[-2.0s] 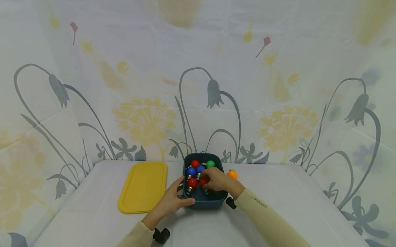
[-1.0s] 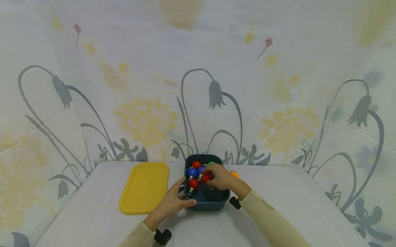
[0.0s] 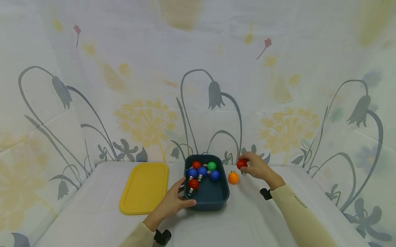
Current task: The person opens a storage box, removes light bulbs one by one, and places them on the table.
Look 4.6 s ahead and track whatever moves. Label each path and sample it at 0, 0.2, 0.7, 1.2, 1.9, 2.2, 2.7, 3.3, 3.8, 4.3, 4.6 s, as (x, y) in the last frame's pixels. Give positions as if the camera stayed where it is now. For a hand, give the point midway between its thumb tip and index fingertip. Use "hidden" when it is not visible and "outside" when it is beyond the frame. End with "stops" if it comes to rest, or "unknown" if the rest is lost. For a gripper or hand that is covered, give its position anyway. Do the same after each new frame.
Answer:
red light bulb: (242, 165) (243, 167) (243, 172) (243, 175) stops
right hand: (241, 163) (241, 166) (241, 171) (241, 172) (242, 172) (241, 169) (226, 163) (202, 176) (196, 182) (194, 184) (193, 185)

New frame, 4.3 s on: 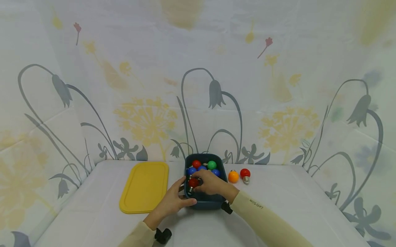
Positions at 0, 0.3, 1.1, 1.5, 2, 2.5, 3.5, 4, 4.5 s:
red light bulb: (194, 183) (193, 183) (199, 182) (200, 182) (201, 181) (211, 171) (250, 167) (255, 169) (255, 173)
right hand: (194, 183) (193, 184) (198, 183) (198, 183) (200, 180) (211, 171) (250, 165) (254, 168) (255, 171)

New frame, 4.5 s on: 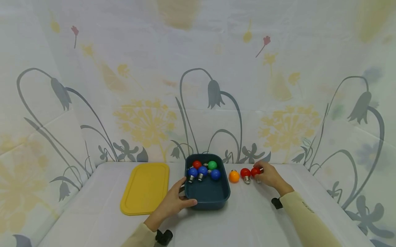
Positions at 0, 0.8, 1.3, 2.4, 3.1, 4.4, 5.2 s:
right hand: (256, 171) (255, 171) (254, 168) (219, 167) (210, 173) (208, 179) (214, 172)

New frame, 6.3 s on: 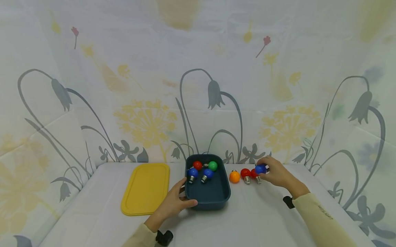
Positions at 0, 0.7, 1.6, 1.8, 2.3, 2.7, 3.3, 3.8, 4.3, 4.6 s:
blue light bulb: (260, 169) (268, 175) (266, 178) stops
right hand: (258, 170) (266, 175) (265, 178) (265, 177) (261, 172) (249, 167) (227, 168) (214, 173) (207, 173) (207, 173)

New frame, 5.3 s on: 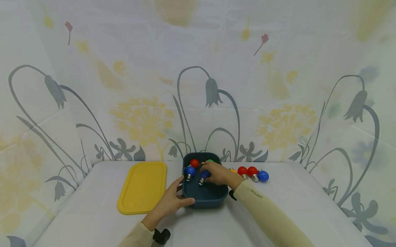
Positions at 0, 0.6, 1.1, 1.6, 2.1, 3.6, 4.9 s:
blue light bulb: (205, 175) (206, 174) (217, 168) (233, 170) (238, 177) (237, 182) (237, 182)
right hand: (204, 177) (205, 175) (217, 170) (233, 173) (237, 179) (236, 181) (211, 160)

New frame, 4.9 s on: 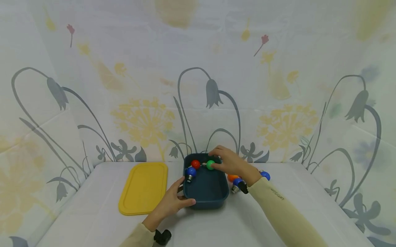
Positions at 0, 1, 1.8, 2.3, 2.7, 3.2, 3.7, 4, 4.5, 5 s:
blue light bulb: (192, 172) (192, 172) (190, 170) (191, 171) (191, 172) (192, 172) (192, 171) (191, 167) (205, 164) (231, 169)
right hand: (211, 161) (194, 164) (191, 169) (191, 170) (192, 171) (192, 172) (192, 171) (192, 167) (205, 164) (230, 169)

